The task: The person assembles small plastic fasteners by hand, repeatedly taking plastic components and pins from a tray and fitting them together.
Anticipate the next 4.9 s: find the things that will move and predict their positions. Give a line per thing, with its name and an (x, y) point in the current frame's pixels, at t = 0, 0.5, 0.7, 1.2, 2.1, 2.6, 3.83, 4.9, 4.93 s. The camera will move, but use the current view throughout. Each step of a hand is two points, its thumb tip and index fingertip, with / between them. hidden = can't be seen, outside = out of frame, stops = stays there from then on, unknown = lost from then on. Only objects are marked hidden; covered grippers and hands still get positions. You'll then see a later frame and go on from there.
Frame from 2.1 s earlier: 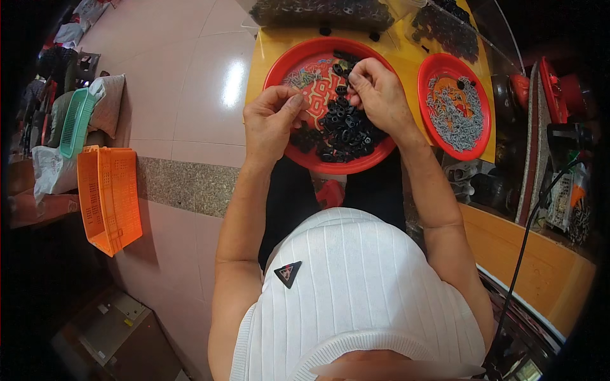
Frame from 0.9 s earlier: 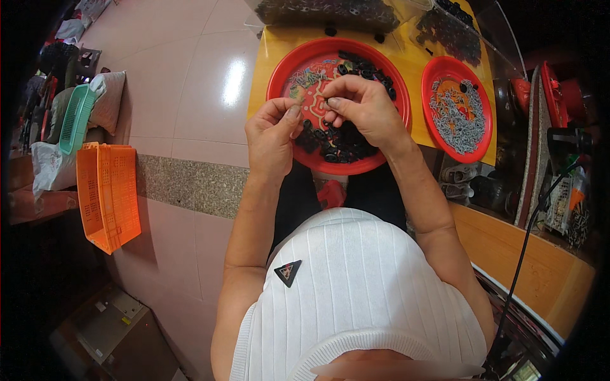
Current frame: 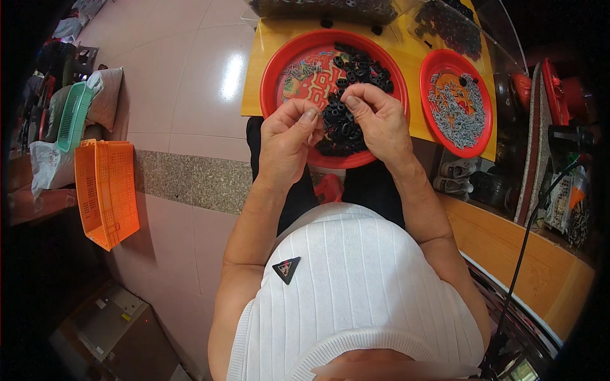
small black plastic fastener part: (343, 103) (329, 113) (329, 115) (330, 116) (376, 103) (355, 104) (329, 117) stops
small black plastic fastener part: hidden hidden hidden hidden hidden (336, 99) (315, 119) stops
small metal pin: (319, 110) (321, 115) (322, 116) (327, 118) (374, 106) (350, 106) (326, 118) hidden hidden
left hand: (313, 111)/(318, 110) (313, 113)/(318, 115) (314, 113)/(320, 116) (324, 117)/(325, 119) (342, 82)/(337, 79) (329, 111)/(329, 101) (315, 128)/(315, 108) (320, 131)/(321, 110) (320, 131)/(320, 110)
right hand: (349, 98)/(342, 95) (336, 117)/(333, 106) (335, 120)/(332, 111) (333, 121)/(331, 118) (380, 106)/(377, 103) (361, 103)/(357, 98) (335, 115)/(335, 114) (330, 118)/(329, 118) (330, 118)/(329, 118)

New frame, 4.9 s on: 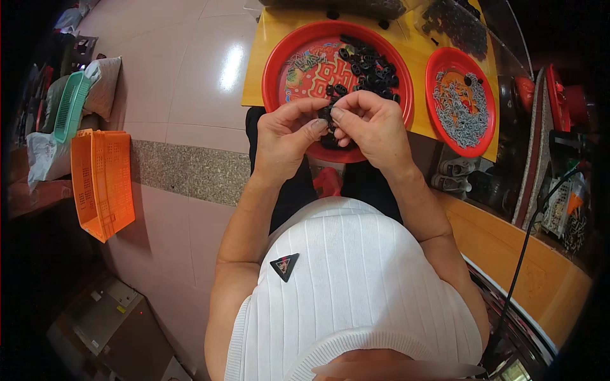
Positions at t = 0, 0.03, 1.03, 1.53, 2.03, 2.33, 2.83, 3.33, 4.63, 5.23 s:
small black plastic fastener part: (330, 111) (330, 111) (333, 110) (385, 51) hidden hidden hidden hidden hidden hidden
small black plastic fastener part: (323, 113) (323, 113) (327, 110) (383, 52) hidden hidden hidden hidden hidden hidden
left hand: (324, 123)/(325, 102) (324, 123)/(325, 102) (326, 118)/(327, 97) (322, 132)/(321, 105) outside outside outside (241, 185)/(239, 174) (323, 78)/(327, 65) (312, 79)/(315, 73)
right hand: (335, 111)/(334, 111) (335, 111)/(334, 111) (341, 107)/(335, 108) (403, 55)/(395, 53) (391, 90)/(382, 90) (368, 112)/(361, 113) (357, 109)/(351, 111) (363, 77)/(364, 71) (358, 103)/(363, 98) (356, 94)/(356, 87)

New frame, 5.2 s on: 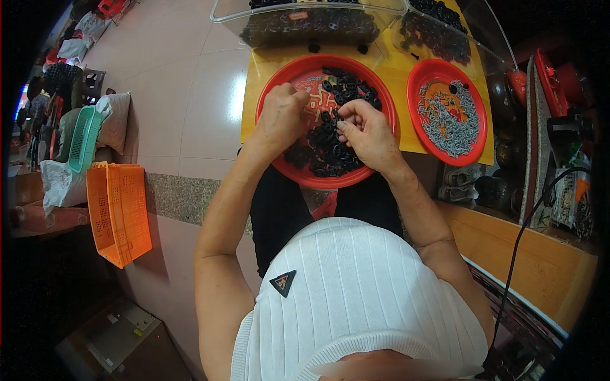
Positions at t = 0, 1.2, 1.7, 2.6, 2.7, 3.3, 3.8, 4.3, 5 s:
small black plastic fastener part: (338, 119) hidden hidden (316, 126) (316, 126) (312, 136) (313, 137) (319, 136) (366, 118)
small metal pin: hidden (300, 122) (300, 124) (302, 132) (302, 132) (307, 136) (310, 139) (318, 138) (364, 121)
left hand: (302, 112)/(304, 106) (297, 123)/(292, 113) (297, 124)/(289, 112) (295, 135)/(296, 124) (296, 135)/(296, 123) (302, 138)/(299, 123) (305, 141)/(301, 126) (314, 139)/(313, 125) (324, 114)/(320, 106)
right hand: (341, 123)/(340, 116) (307, 120)/(309, 120) (306, 125)/(305, 128) (319, 129)/(313, 120) (319, 130)/(313, 121) (317, 140)/(312, 132) (318, 142)/(314, 134) (323, 140)/(319, 133) (369, 118)/(365, 120)

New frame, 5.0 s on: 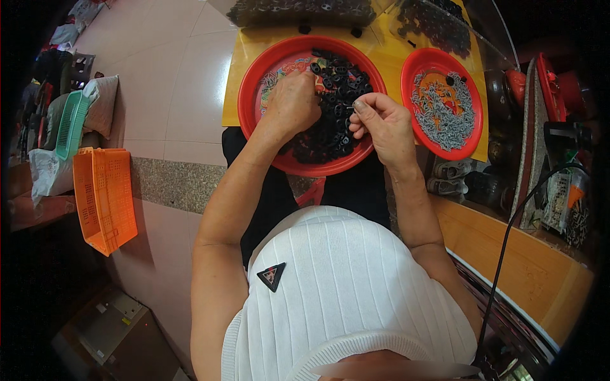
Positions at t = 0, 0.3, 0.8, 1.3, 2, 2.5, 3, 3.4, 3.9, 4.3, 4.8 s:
small black plastic fastener part: (355, 104) (343, 108) (305, 124) (298, 129) (298, 132) (305, 137) (299, 127) hidden hidden hidden hidden
small metal pin: (353, 107) (341, 111) (301, 126) hidden hidden hidden hidden hidden hidden hidden hidden
small black plastic fastener part: hidden (309, 103) (283, 129) (286, 134) (292, 134) (299, 139) (295, 129) hidden hidden hidden hidden
left hand: (311, 98)/(307, 90) (310, 110)/(306, 99) (282, 139)/(281, 117) (287, 144)/(284, 121) (294, 143)/(292, 123) (303, 148)/(303, 128) (302, 140)/(300, 117) (255, 127)/(249, 113) (267, 127)/(271, 118) (277, 127)/(281, 118) (281, 127)/(291, 121)
right hand: (358, 103)/(354, 106) (347, 108)/(343, 108) (309, 126)/(307, 122) (302, 130)/(302, 127) (305, 128)/(299, 125) (307, 134)/(305, 132) (301, 128)/(302, 129) outside (290, 118)/(291, 112) (309, 105)/(307, 97) (302, 117)/(294, 104)

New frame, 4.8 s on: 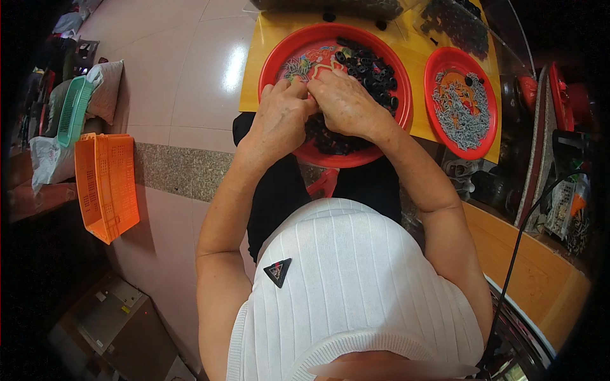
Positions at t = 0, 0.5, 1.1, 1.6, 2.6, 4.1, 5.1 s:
small black plastic fastener part: hidden hidden (335, 97) (319, 112) (352, 96) (331, 116) (328, 117)
small metal pin: hidden hidden (314, 105) (311, 112) (349, 100) (328, 117) hidden
left hand: (302, 115)/(313, 109) (307, 116)/(315, 102) (308, 109)/(312, 99) (302, 112)/(307, 107) (284, 95)/(281, 81) (312, 124)/(313, 103) (321, 128)/(322, 106)
right hand: (324, 106)/(316, 93) (325, 94)/(325, 89) (341, 91)/(336, 91) (324, 115)/(321, 110) (354, 96)/(351, 94) (337, 116)/(338, 115) (333, 117)/(332, 116)

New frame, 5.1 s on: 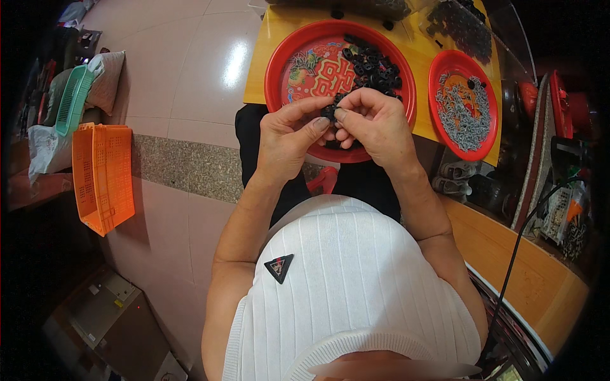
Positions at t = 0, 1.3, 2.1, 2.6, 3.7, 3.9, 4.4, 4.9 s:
small black plastic fastener part: hidden hidden hidden hidden hidden hidden (339, 93) (323, 105)
small metal pin: hidden hidden hidden hidden hidden hidden (314, 88) (315, 104)
left hand: (327, 122)/(328, 100) (330, 120)/(331, 95) (284, 106)/(286, 98) (288, 101)/(292, 91) (307, 81)/(305, 75) (308, 78)/(309, 72) (307, 88)/(311, 82) (306, 104)/(310, 101)
right hand: (339, 111)/(338, 110) (339, 108)/(335, 107) (348, 79)/(348, 74) (330, 103)/(325, 94) (333, 107)/(329, 99) (333, 107)/(329, 98) (344, 93)/(339, 86) (328, 109)/(326, 102)

